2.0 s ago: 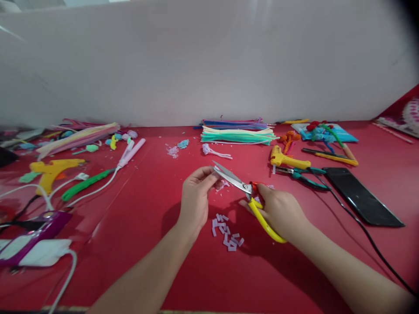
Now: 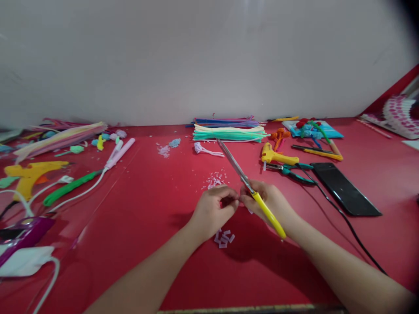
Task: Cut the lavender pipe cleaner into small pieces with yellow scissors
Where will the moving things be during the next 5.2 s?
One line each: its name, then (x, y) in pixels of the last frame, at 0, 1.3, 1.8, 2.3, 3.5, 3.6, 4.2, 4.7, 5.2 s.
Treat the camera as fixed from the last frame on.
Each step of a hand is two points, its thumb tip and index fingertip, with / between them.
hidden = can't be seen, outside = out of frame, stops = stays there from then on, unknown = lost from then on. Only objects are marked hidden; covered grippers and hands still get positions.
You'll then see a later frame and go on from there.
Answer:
yellow-handled scissors: (253, 192) (249, 192) (249, 196) (253, 196) (243, 193) stops
small lavender pipe cleaner piece: hidden (231, 203) (236, 200) (238, 197) (211, 172) stops
left hand: (235, 202)/(240, 204) (227, 205)/(231, 206) (237, 200)/(238, 198) (237, 196)/(240, 200) (213, 178)/(214, 176) stops
right hand: (246, 197)/(246, 199) (245, 196)/(248, 199) (243, 203)/(244, 204) (243, 199)/(243, 197) (239, 199)/(251, 197) (239, 199)/(252, 197) (240, 198)/(253, 197) (240, 198)/(254, 198) (243, 196)/(256, 198)

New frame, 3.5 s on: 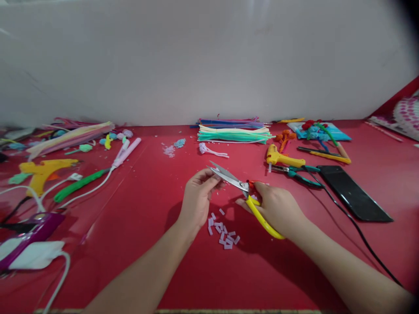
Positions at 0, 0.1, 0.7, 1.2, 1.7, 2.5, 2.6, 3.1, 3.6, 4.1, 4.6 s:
yellow-handled scissors: (248, 194) (249, 194) (249, 193) (249, 193) (249, 192) (264, 188) (263, 189) (249, 192) stops
small lavender pipe cleaner piece: (217, 173) (217, 173) (215, 171) (215, 171) (216, 170) (245, 197) (245, 196) (219, 172) (213, 170) stops
left hand: (219, 178)/(220, 177) (219, 177)/(220, 176) (218, 177)/(218, 177) (218, 176)/(217, 175) (217, 176)/(218, 175) (245, 197)/(248, 202) (244, 199)/(245, 200) (221, 178)/(221, 176) (215, 175)/(216, 174) stops

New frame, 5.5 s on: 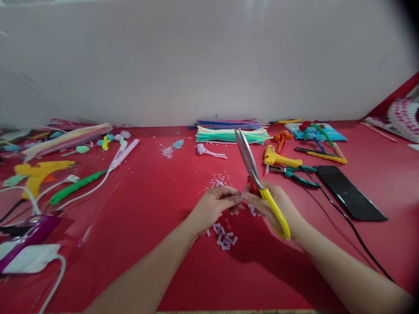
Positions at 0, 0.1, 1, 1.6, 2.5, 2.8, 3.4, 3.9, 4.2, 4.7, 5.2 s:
yellow-handled scissors: (261, 188) (260, 189) (244, 196) (244, 196) (248, 191) (250, 191) (257, 192) (245, 192) (245, 194) stops
small lavender pipe cleaner piece: (242, 198) (243, 198) (211, 172) (210, 172) (211, 170) (226, 179) (242, 200) (218, 177) (211, 171) (210, 174) (209, 171)
left hand: (241, 197)/(245, 203) (242, 200)/(244, 204) (212, 178)/(213, 178) (211, 177)/(213, 176) (213, 177)/(214, 176) (225, 182)/(228, 184) (242, 203)/(244, 203) (219, 180)/(220, 179) (212, 177)/(214, 177) (217, 180)/(220, 180) (210, 176)/(213, 176)
right hand: (244, 195)/(248, 199) (244, 196)/(248, 200) (240, 201)/(253, 200) (242, 202)/(253, 201) (245, 196)/(258, 197) (244, 194)/(251, 197) (246, 198)/(248, 202) (242, 199)/(254, 197) (241, 200)/(252, 198) (243, 199)/(255, 198) (240, 201)/(252, 201)

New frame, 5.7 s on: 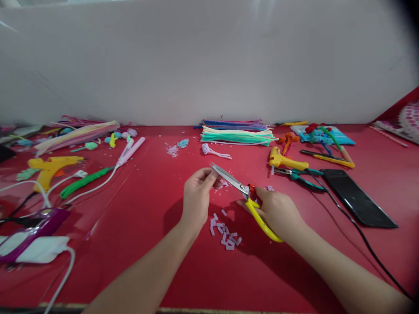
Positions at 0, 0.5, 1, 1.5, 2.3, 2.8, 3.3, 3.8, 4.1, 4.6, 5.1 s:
yellow-handled scissors: (249, 196) (253, 192) (269, 187) (265, 193) (250, 195) (249, 196) (250, 195) (260, 188) (261, 187) (258, 189) (254, 194)
small lavender pipe cleaner piece: (215, 169) (217, 169) (245, 191) (247, 201) (216, 171) (216, 171) (217, 171) (246, 199) hidden hidden hidden
small lavender pipe cleaner piece: (224, 212) (224, 212) (224, 212) (224, 212) (224, 212) (224, 212) (224, 212) (224, 212) (224, 212) (227, 210) (244, 203)
left hand: (217, 175)/(219, 175) (218, 174)/(221, 174) (244, 192)/(248, 198) (247, 202)/(247, 204) (218, 176)/(220, 175) (218, 176)/(220, 176) (218, 175)/(220, 175) (247, 200)/(248, 204) (234, 195)/(237, 196) (223, 209)/(228, 211) (243, 205)/(244, 204)
right hand: (245, 202)/(259, 204) (249, 198)/(263, 201) (252, 194)/(251, 194) (250, 195)/(254, 200) (246, 201)/(258, 202) (245, 200)/(258, 202) (248, 201)/(261, 203) (249, 196)/(251, 200) (260, 194)/(264, 198) (265, 193)/(268, 197) (248, 202)/(252, 205)

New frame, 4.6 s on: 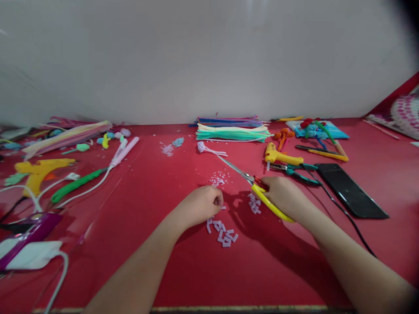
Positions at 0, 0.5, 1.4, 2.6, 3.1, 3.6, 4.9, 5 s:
yellow-handled scissors: (254, 186) (249, 191) (246, 192) (245, 193) (249, 188) (262, 184) (246, 192) (246, 192)
small lavender pipe cleaner piece: (223, 208) (239, 201) (211, 170) (210, 169) (214, 169) (243, 197) (211, 169) (212, 169)
left hand: (218, 207)/(223, 209) (239, 202)/(239, 201) (215, 174)/(216, 176) (214, 173)/(214, 175) (216, 174)/(217, 173) (242, 198)/(244, 202) (214, 174)/(215, 176) (214, 174)/(214, 175)
right hand: (260, 189)/(264, 193) (244, 199)/(248, 202) (242, 198)/(254, 196) (241, 198)/(255, 199) (246, 194)/(259, 195) (245, 192)/(247, 195) (243, 197)/(255, 196) (243, 197)/(255, 197)

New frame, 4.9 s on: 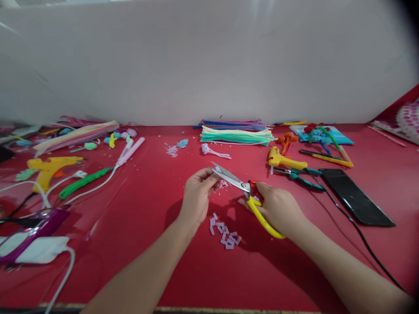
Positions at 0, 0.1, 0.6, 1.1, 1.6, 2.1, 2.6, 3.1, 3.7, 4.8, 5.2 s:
yellow-handled scissors: (250, 194) (250, 194) (251, 194) (251, 194) (257, 189) (261, 192) (258, 191) (249, 194) (248, 196) (254, 189) (265, 188)
small lavender pipe cleaner piece: (217, 171) (218, 171) (217, 171) (217, 171) (234, 181) (246, 201) (242, 199) (216, 172) (214, 170) (218, 171) (244, 194)
left hand: (219, 176)/(220, 178) (220, 176)/(220, 176) (220, 175)/(220, 175) (220, 174)/(220, 173) (234, 185)/(237, 187) (246, 204)/(247, 206) (244, 202)/(246, 204) (217, 177)/(218, 177) (216, 176)/(216, 176) (220, 176)/(222, 176) (245, 196)/(246, 202)
right hand: (247, 200)/(258, 199) (247, 200)/(259, 200) (247, 201)/(260, 202) (249, 199)/(263, 203) (250, 193)/(256, 195) (251, 199)/(253, 202) (248, 197)/(252, 201) (244, 201)/(257, 199) (245, 202)/(257, 202) (250, 195)/(262, 194) (249, 196)/(250, 197)

